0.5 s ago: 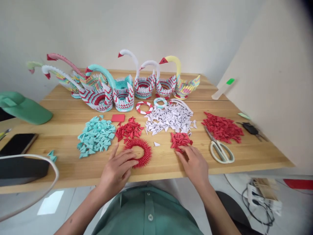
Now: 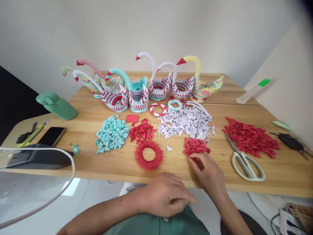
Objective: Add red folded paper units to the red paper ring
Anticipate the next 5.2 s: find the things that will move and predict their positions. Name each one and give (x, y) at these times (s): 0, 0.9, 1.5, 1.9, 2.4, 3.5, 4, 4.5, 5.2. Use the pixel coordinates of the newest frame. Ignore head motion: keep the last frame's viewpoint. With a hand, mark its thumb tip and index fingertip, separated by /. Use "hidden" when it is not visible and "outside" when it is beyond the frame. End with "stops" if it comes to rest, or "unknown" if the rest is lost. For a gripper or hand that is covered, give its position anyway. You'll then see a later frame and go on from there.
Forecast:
red folded paper unit: hidden (193, 158) (199, 180) hidden hidden hidden hidden hidden hidden
red folded paper unit: hidden hidden (195, 160) (195, 160) (195, 160) hidden (190, 161) (185, 159) (187, 157)
left hand: (186, 198)/(198, 207) (193, 158)/(192, 162) (193, 160)/(190, 166) (187, 157)/(185, 164) (182, 208)/(186, 222) (201, 195)/(199, 202) (194, 158)/(194, 162) (186, 151)/(185, 157) (188, 152)/(186, 162)
right hand: (191, 158)/(190, 156) (196, 163)/(195, 163) (209, 168)/(204, 162) (222, 177)/(216, 173) (184, 193)/(179, 188) (195, 162)/(194, 165) (193, 158)/(193, 171) (189, 161)/(188, 160) (194, 163)/(188, 161)

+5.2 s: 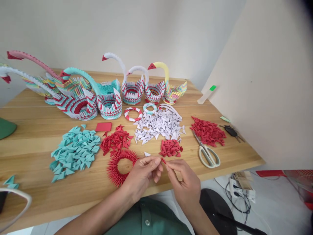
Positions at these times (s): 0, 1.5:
red folded paper unit: (163, 161) (172, 186)
left hand: (162, 159)/(162, 167) (176, 178)/(177, 181)
right hand: (169, 166)/(164, 166) (181, 154)/(182, 154)

